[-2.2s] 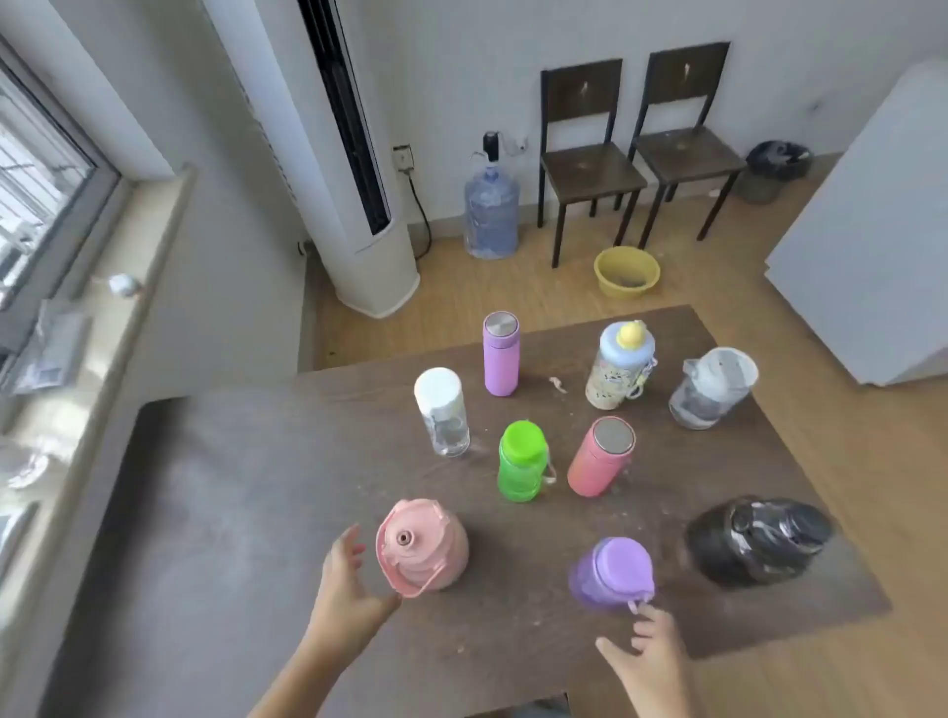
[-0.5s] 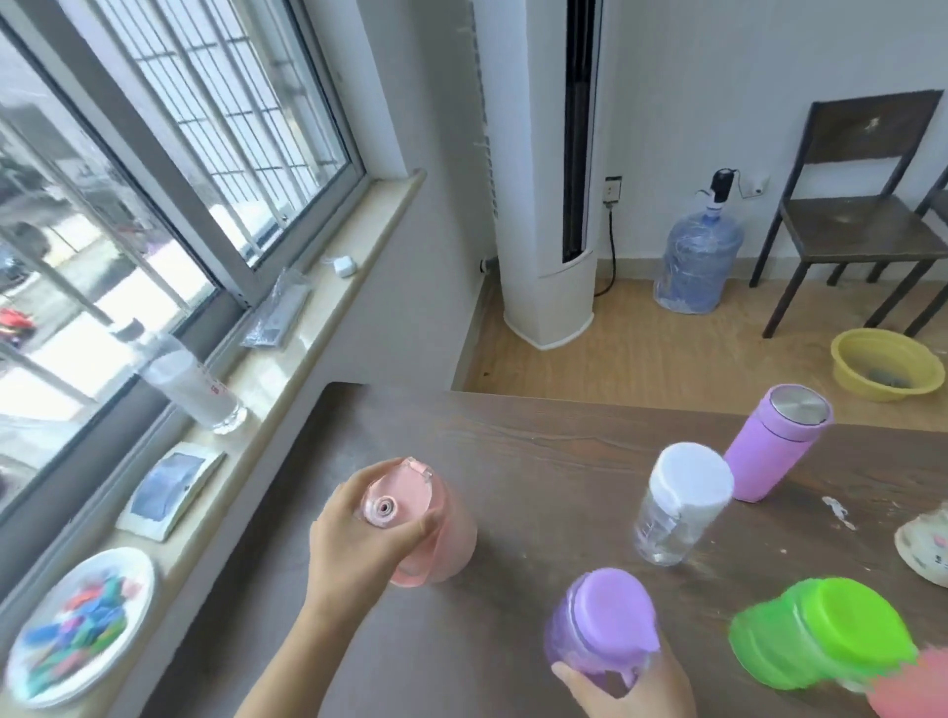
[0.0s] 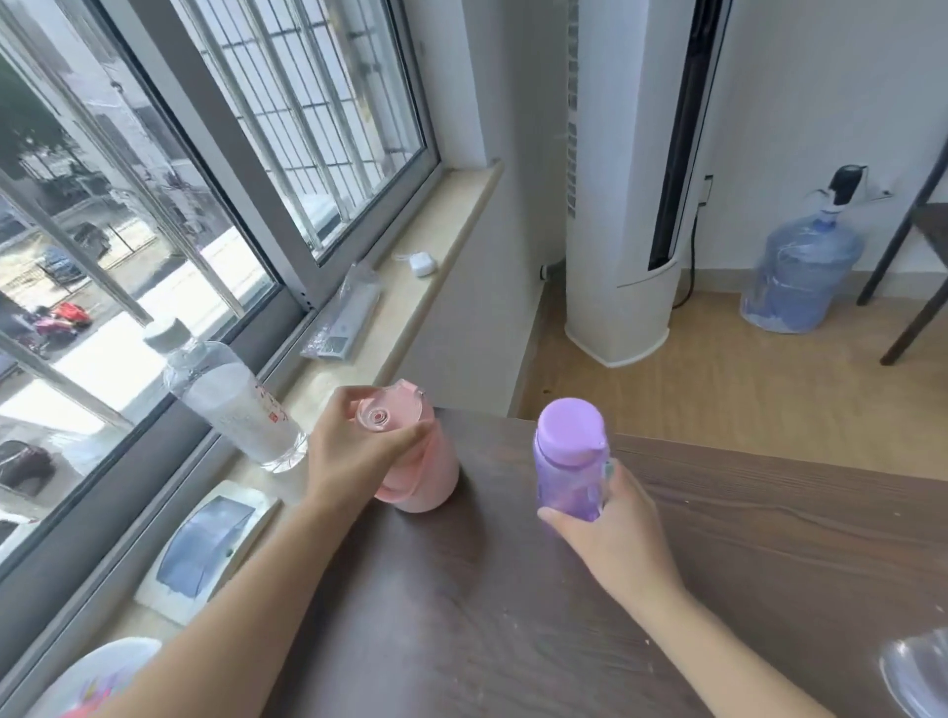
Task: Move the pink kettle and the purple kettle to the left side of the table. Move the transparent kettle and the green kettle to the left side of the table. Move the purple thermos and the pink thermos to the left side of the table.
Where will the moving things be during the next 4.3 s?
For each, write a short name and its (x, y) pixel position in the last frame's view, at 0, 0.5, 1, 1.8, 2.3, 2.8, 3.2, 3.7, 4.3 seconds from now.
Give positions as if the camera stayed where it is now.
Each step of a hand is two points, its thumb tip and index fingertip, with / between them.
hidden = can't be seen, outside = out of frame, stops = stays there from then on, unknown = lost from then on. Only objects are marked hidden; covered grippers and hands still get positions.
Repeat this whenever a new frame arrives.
pink kettle with handle: (410, 450) (419, 436) (415, 429) stops
translucent purple bottle: (570, 460) (540, 429) stops
slim clear bottle with white cap: (918, 678) (918, 678) (918, 678) outside (919, 630) (432, 592) (358, 559) (356, 547) (381, 574)
green bottle: outside outside outside outside outside (676, 629) (521, 576) (512, 590) (516, 600)
left hand: (431, 424)/(384, 393) (431, 402)/(388, 378) (490, 521)/(460, 476) outside/(947, 632) outside/(888, 638) (494, 667)/(447, 613) (402, 620)/(368, 583) (409, 614)/(367, 567) outside
right hand: (542, 517)/(574, 477) (516, 470)/(549, 453) (586, 556)/(629, 498) outside outside outside/(666, 678) (492, 649)/(528, 604) (497, 675)/(532, 597) outside

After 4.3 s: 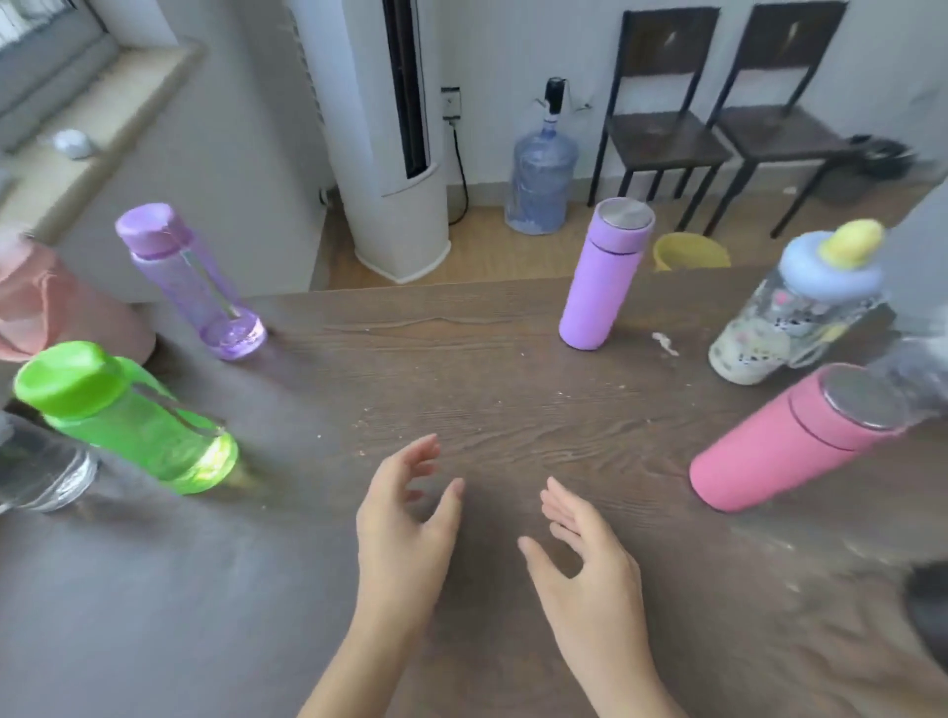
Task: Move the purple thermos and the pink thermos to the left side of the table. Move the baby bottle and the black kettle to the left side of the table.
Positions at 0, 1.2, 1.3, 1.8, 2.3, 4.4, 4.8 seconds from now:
purple thermos: (604, 274) (557, 268) (511, 282) (182, 520) outside hidden hidden
pink thermos: (792, 438) (752, 434) (707, 436) (382, 518) (92, 590) hidden hidden
baby bottle with blue and yellow lid: (795, 305) (795, 305) (795, 305) (795, 305) (795, 305) (795, 305) (654, 295)
large black kettle: (930, 610) (930, 610) (930, 610) (930, 610) (930, 610) (930, 610) (829, 536)
left hand: (454, 486)/(442, 441) (596, 325)/(565, 293) (555, 342)/(529, 304) (271, 582)/(213, 541) outside unknown
right hand: (522, 548)/(543, 481) (678, 486)/(726, 465) (635, 493)/(677, 463) (346, 615)/(379, 546) (100, 680)/(144, 598) unknown

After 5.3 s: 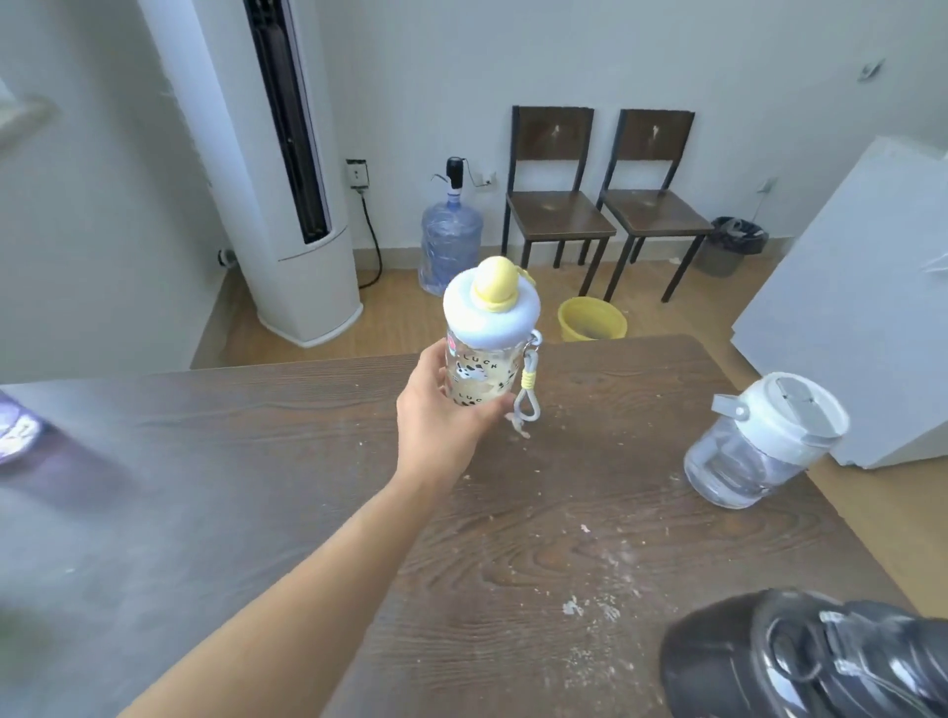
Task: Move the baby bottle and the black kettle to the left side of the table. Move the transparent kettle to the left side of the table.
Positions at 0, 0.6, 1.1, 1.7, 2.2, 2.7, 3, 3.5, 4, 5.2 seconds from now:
baby bottle with blue and yellow lid: (334, 380) (87, 358) (108, 364) (119, 360) (123, 375) stops
large black kettle: (523, 530) (292, 399) (252, 351) (276, 351) stops
wide clear kettle with white and grey lid: (764, 440) (764, 440) (764, 440) (764, 440) (764, 440) (764, 440) (736, 435) (661, 440) (364, 445) (96, 515)

